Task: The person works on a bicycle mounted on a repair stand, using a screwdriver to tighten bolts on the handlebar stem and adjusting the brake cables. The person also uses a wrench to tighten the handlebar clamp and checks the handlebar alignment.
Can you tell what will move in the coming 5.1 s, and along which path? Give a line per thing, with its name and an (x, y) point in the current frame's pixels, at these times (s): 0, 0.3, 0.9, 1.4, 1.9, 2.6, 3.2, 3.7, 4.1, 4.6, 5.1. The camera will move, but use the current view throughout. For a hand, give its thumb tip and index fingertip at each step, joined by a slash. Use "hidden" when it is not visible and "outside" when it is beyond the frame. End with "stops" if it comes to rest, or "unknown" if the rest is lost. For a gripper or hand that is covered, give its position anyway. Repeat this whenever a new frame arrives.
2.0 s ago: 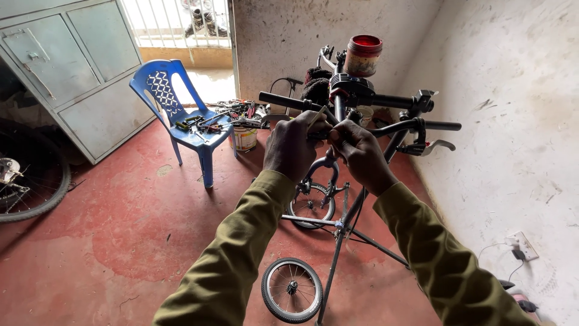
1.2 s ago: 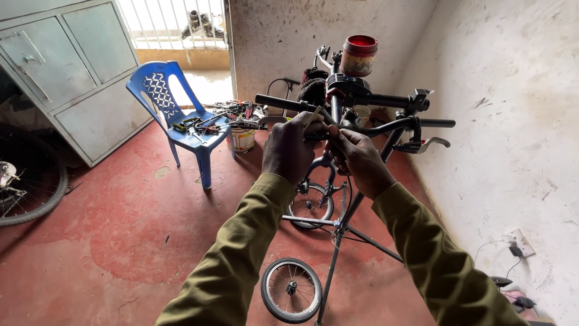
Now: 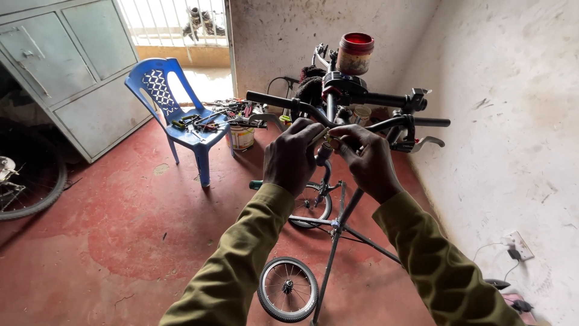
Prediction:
teal T-handle hex key: (258, 184) (262, 187) (258, 193) (295, 213) (317, 224) (316, 241) (313, 239) (296, 224) (277, 252) (213, 271) (162, 239)
black brake cable: (337, 138) (337, 137) (354, 163) (357, 174) (353, 177) (349, 179) (349, 173) (343, 174) (350, 170) hidden hidden
left hand: (321, 137)/(327, 130) (323, 139)/(328, 132) (308, 142)/(317, 125) (324, 227)/(321, 218) (339, 238)/(337, 226) (342, 236)/(343, 231) (338, 229)/(337, 225) (322, 222)/(320, 216) (285, 211)/(297, 216) (189, 235)/(210, 231) (132, 212)/(159, 204)
right hand: (332, 141)/(327, 131) (333, 148)/(331, 143) (336, 184)/(334, 176) (343, 227)/(338, 226) (334, 243)/(327, 243) (353, 253)/(349, 259) (364, 249)/(360, 251) (344, 234)/(345, 240) (331, 247)/(339, 221) (296, 243)/(299, 235) (174, 216)/(174, 217)

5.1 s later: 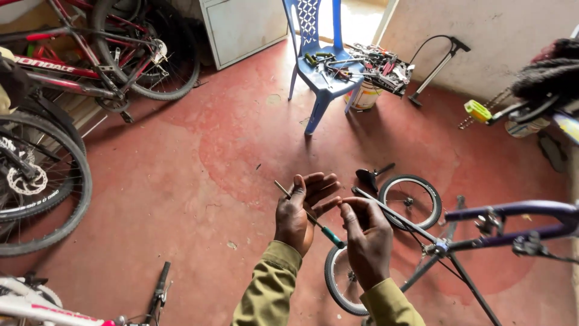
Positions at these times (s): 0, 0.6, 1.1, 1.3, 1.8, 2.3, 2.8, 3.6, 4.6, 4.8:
teal T-handle hex key: (317, 222) (301, 107) (300, 52) (300, 48) (311, 51) (317, 57) (315, 58) (323, 31) (359, 39) (358, 66)
left hand: (296, 176)/(323, 175) (297, 83)/(310, 87) (297, 35)/(309, 41) (300, 33)/(310, 39) (311, 36)/(316, 42) (318, 43)/(318, 50) (315, 46)/(318, 52) (324, 19)/(328, 24) (373, 23)/(386, 24) (377, 49)/(393, 50)
right hand: (343, 205)/(339, 203) (320, 92)/(317, 92) (313, 42)/(311, 42) (313, 39)/(311, 41) (321, 42)/(320, 42) (323, 50)/(323, 48) (322, 57)/(322, 57) (335, 29)/(335, 29) (387, 33)/(391, 33) (393, 61)/(398, 62)

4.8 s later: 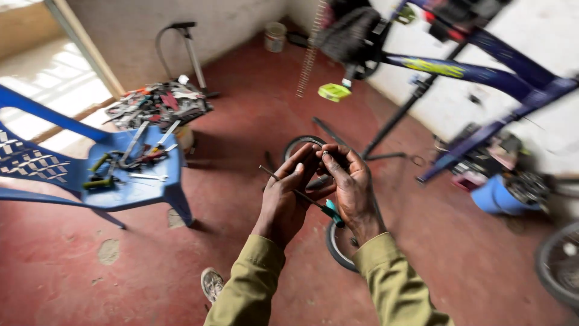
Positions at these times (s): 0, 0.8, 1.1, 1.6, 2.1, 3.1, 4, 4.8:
teal T-handle hex key: (309, 200) (573, 250) outside (541, 187) (560, 176) outside outside (547, 235)
black brake cable: hidden hidden hidden (548, 124) (541, 125) outside outside outside
left hand: (304, 165)/(311, 146) outside outside (537, 151)/(545, 150) (568, 134)/(559, 132) outside outside (562, 189)/(563, 186)
right hand: (325, 155)/(325, 148) outside outside outside (570, 126)/(560, 123) outside outside outside

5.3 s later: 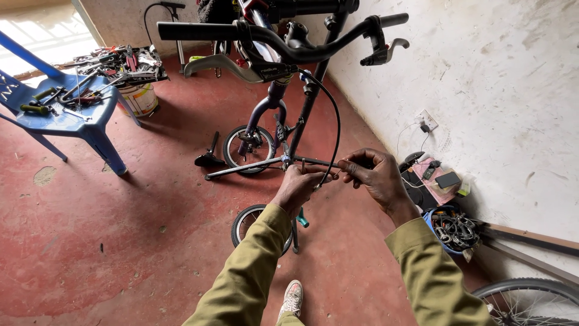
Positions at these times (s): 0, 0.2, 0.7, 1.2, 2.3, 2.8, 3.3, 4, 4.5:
teal T-handle hex key: (301, 214) (304, 210) (315, 210) (325, 221) (267, 205) (263, 201) (259, 197) (291, 169) (289, 172)
black brake cable: (339, 125) (342, 124) (345, 125) (352, 121) (328, 113) (307, 102) (301, 94) (281, 88) (294, 87)
left hand: (335, 176)/(339, 170) (332, 175)/(337, 169) (331, 177)/(338, 176) (346, 187)/(351, 186) (317, 180)/(310, 174) (275, 165)/(274, 160) (276, 149)/(273, 149) (282, 126)/(277, 128) (291, 132)/(285, 128)
right hand: (339, 163)/(344, 161) (336, 166)/(343, 165) (352, 152)/(349, 153) (371, 140)/(370, 140) (327, 183)/(328, 181) (286, 178)/(287, 172) (274, 154)/(274, 151) (306, 128)/(303, 129) (302, 135)/(296, 138)

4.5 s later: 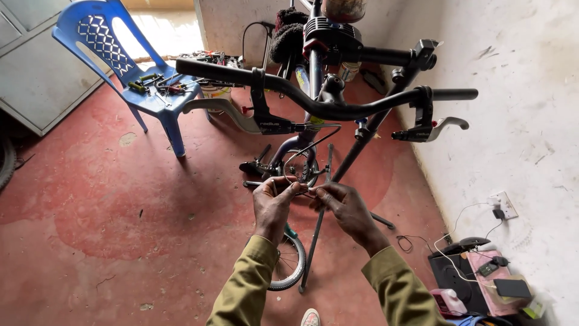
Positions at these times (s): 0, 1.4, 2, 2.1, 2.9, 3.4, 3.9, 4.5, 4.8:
teal T-handle hex key: (287, 225) (281, 246) (278, 234) (278, 232) (278, 226) (284, 232) (279, 228) (286, 231) (289, 229)
black brake cable: (321, 139) (336, 152) (330, 146) (329, 144) (334, 144) (354, 157) (326, 143) (336, 150) (341, 152)
left hand: (302, 183)/(299, 176) (294, 191)/(296, 189) (291, 184)/(293, 180) (290, 182)/(291, 178) (291, 177)/(293, 175) (297, 189)/(302, 185) (285, 179)/(286, 175) (287, 181)/(291, 181) (290, 180)/(292, 182)
right hand: (314, 190)/(307, 191) (301, 219)/(289, 208) (299, 209)/(285, 202) (299, 210)/(285, 202) (297, 201)/(282, 195) (300, 207)/(286, 204) (301, 205)/(292, 203) (301, 209)/(289, 208) (301, 213)/(291, 212)

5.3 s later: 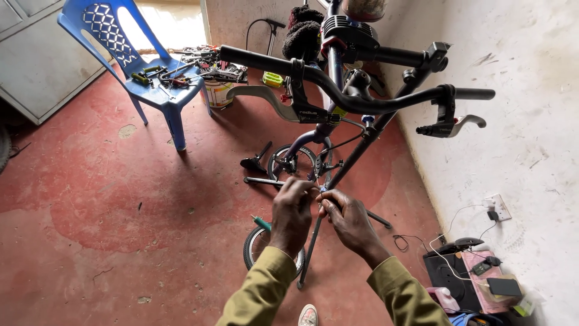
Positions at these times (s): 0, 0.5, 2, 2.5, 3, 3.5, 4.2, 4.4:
teal T-handle hex key: (267, 222) (272, 195) (267, 202) hidden hidden hidden hidden hidden
left hand: (314, 189)/(319, 190) (323, 204)/(327, 202) (325, 182)/(322, 182) (320, 193)/(324, 193) (316, 187)/(320, 190) (324, 190)/(323, 194) (318, 183)/(320, 187) (318, 186)/(320, 187)
right hand: (326, 200)/(316, 199) (334, 209)/(328, 212) (332, 188)/(332, 184) (328, 191)/(323, 191) (322, 182)/(317, 186) (331, 182)/(327, 192) (327, 173)/(325, 177) (328, 176)/(324, 183)

